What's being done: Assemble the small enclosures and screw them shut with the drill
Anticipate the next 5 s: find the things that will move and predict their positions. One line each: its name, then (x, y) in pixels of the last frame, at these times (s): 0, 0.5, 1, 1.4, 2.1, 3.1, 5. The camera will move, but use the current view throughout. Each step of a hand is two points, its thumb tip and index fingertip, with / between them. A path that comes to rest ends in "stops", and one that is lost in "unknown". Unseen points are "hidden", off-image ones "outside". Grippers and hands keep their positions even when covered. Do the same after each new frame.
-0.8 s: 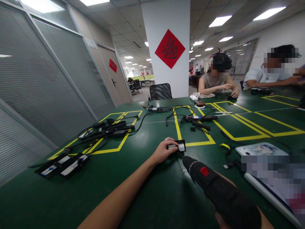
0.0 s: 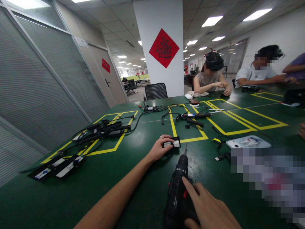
small black and white enclosure module: (173, 143) (169, 144) (170, 145) (173, 144) (171, 144) (174, 143) (176, 134)
black enclosure cover: hidden hidden hidden (169, 149) (119, 157) hidden (80, 180)
left hand: (172, 146)/(175, 142) (172, 147)/(174, 143) (174, 151)/(175, 142) (172, 150)/(173, 142) (126, 155)/(129, 149) (172, 144)/(172, 133) (93, 175)/(88, 160)
right hand: (196, 220)/(184, 179) (178, 140)/(176, 131) (177, 137)/(172, 136) (177, 140)/(173, 138) (179, 139)/(175, 137) (186, 134)/(183, 129) (180, 136)/(181, 136)

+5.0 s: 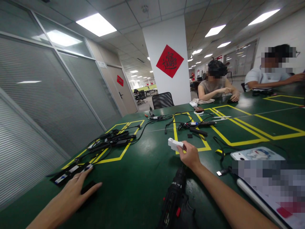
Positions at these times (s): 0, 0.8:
small black and white enclosure module: (175, 144) (134, 151)
left hand: (98, 183)/(96, 168) (136, 157)/(134, 152)
right hand: (179, 147)/(180, 147) (183, 142)/(184, 142)

